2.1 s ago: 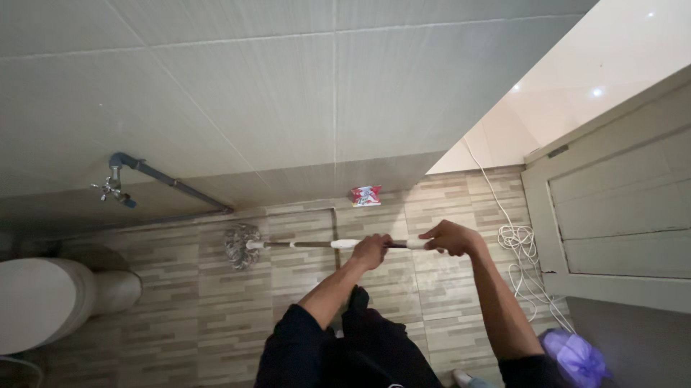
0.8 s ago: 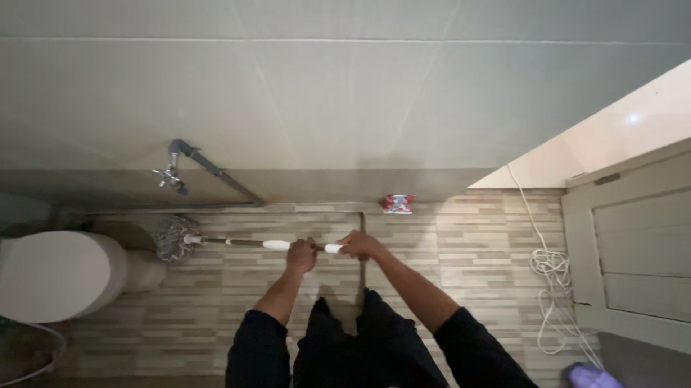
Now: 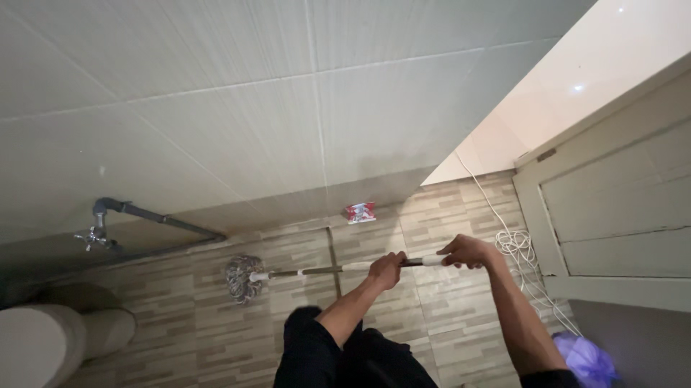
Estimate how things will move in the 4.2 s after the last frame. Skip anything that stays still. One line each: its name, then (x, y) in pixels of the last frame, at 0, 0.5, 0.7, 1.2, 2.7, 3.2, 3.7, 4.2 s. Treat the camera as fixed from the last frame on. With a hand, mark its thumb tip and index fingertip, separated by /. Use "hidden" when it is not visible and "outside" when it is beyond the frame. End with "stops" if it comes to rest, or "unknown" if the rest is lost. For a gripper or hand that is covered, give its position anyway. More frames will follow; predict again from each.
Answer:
string mop with metal and white handle: (327, 269) (284, 262) (255, 276) (313, 267) (197, 297) (347, 265) (363, 260) (304, 258)
left hand: (398, 266)/(403, 260) (340, 256)/(348, 244) (311, 273)/(315, 266) (381, 258)/(382, 253) (265, 288)/(261, 284) (415, 258)/(418, 252) (423, 257)/(431, 248) (354, 257)/(361, 248)
right hand: (443, 264)/(435, 254) (378, 252)/(373, 247) (338, 272)/(332, 267) (419, 251)/(413, 242) (276, 288)/(274, 279) (468, 248)/(461, 237) (483, 247)/(474, 234) (396, 251)/(390, 240)

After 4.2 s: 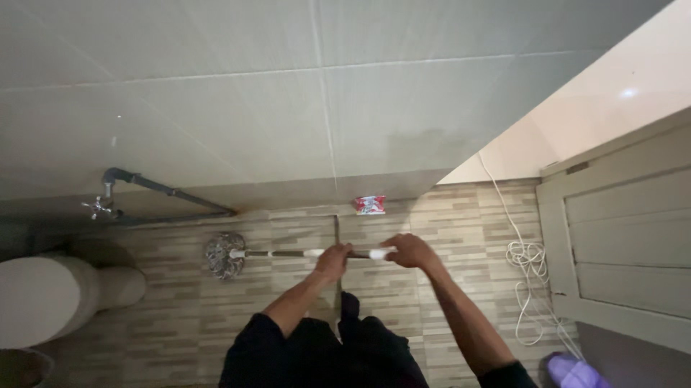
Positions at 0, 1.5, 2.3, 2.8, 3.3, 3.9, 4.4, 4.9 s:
string mop with metal and white handle: (293, 253) (301, 266) (170, 268) (144, 280) (279, 278) (194, 282) (104, 297) (284, 294)
left hand: (345, 258)/(353, 250) (374, 276)/(375, 272) (243, 272)/(241, 264) (226, 278)/(225, 264) (362, 287)/(369, 274) (276, 280)/(276, 265) (182, 297)/(181, 291) (376, 303)/(379, 291)
right hand: (387, 259)/(383, 246) (411, 277)/(407, 267) (256, 273)/(255, 262) (232, 273)/(230, 265) (401, 286)/(396, 272) (289, 280)/(284, 269) (189, 299)/(190, 288) (409, 304)/(400, 289)

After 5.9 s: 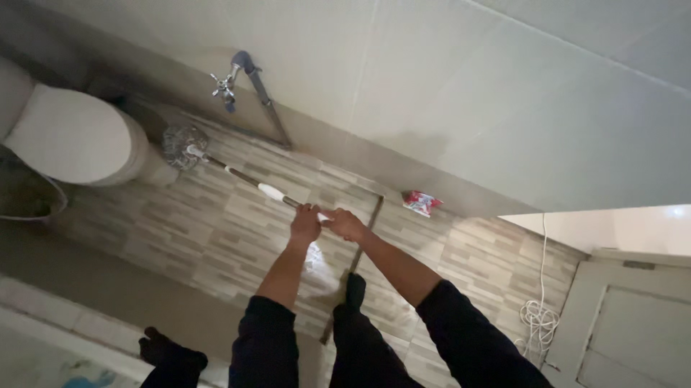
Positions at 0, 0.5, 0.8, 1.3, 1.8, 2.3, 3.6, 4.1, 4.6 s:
string mop with metal and white handle: (250, 181) (344, 213) (413, 249) (335, 191) (308, 181) (395, 250) (341, 208) (432, 242) (372, 226)
left hand: (322, 220)/(322, 207) (411, 256)/(413, 248) (485, 310)/(486, 304) (391, 233)/(391, 231) (366, 226)/(368, 218) (486, 327)/(487, 322) (400, 229)/(399, 224) (487, 276)/(486, 269) (423, 258)/(423, 254)
right hand: (321, 221)/(322, 211) (445, 275)/(438, 257) (534, 339)/(525, 322) (413, 248)/(410, 238) (375, 232)/(371, 221) (517, 347)/(509, 323) (453, 251)/(450, 236) (576, 316)/(582, 307) (495, 297)/(490, 281)

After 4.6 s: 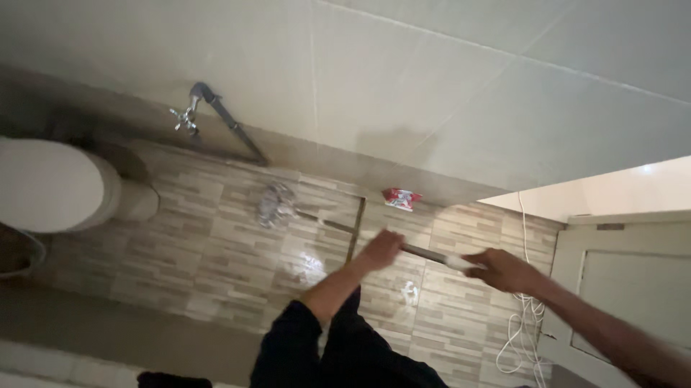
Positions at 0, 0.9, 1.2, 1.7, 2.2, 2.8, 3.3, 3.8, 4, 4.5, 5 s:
string mop with metal and white handle: (344, 228) (258, 201) (322, 223) (369, 238) (263, 212) (284, 210) (385, 249) (306, 228) (246, 213) (271, 212) (382, 249)
left hand: (400, 250)/(400, 246) (321, 222)/(325, 216) (379, 230)/(381, 222) (422, 257)/(424, 249) (323, 236)/(322, 217) (354, 223)/(355, 219) (453, 267)/(461, 262) (370, 256)/(372, 250) (320, 242)/(318, 230) (342, 228)/(345, 221) (449, 272)/(458, 267)
right hand: (469, 274)/(463, 260) (343, 225)/(345, 220) (439, 245)/(436, 236) (492, 279)/(486, 264) (347, 240)/(343, 226) (384, 237)/(374, 221) (517, 288)/(507, 266) (402, 278)/(397, 258) (327, 249)/(323, 231) (371, 239)/(365, 222) (530, 297)/(524, 290)

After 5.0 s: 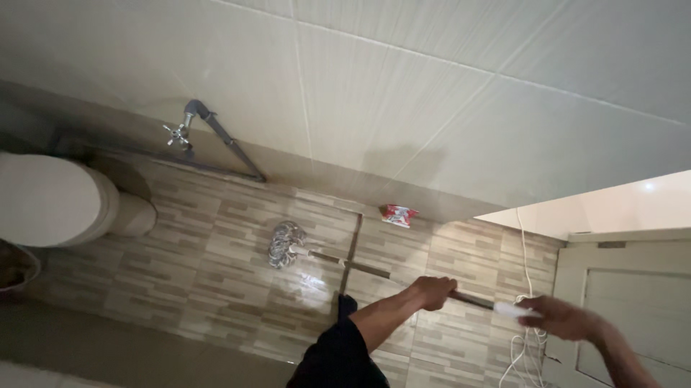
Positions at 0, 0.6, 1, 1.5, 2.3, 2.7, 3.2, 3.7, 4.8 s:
string mop with metal and white handle: (375, 272) (227, 230) (236, 244) (362, 278) (220, 250) (297, 265) (348, 283) (211, 235) (352, 295)
left hand: (442, 295)/(451, 290) (288, 250)/(287, 242) (301, 264)/(301, 255) (436, 312)/(446, 294) (290, 266)/(291, 259) (375, 284)/(380, 277) (427, 322)/(435, 319) (285, 269)/(285, 256) (432, 333)/(451, 325)
right hand: (523, 322)/(517, 314) (314, 263)/(310, 249) (324, 277)/(316, 263) (497, 318)/(488, 301) (305, 275)/(305, 263) (411, 296)/(405, 281) (478, 349)/(471, 329) (293, 282)/(292, 269) (496, 352)/(485, 331)

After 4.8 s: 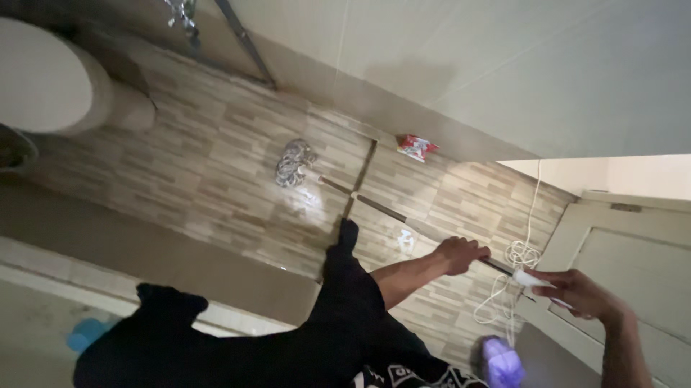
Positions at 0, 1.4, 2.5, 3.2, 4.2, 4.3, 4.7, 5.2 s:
string mop with metal and white handle: (390, 212) (317, 219) (344, 266) (304, 245) (265, 233) (256, 228) (353, 246) (443, 293)
left hand: (464, 259)/(483, 254) (377, 252)/(377, 250) (417, 300)/(424, 297) (373, 271)/(383, 258) (321, 244)/(324, 241) (309, 236)/(312, 227) (410, 264)/(414, 253) (502, 339)/(513, 330)
right hand: (533, 285)/(524, 265) (411, 272)/(408, 255) (458, 336)/(450, 315) (420, 292)/(415, 272) (359, 264)/(352, 247) (350, 252)/(343, 238) (491, 305)/(479, 285) outside/(590, 386)

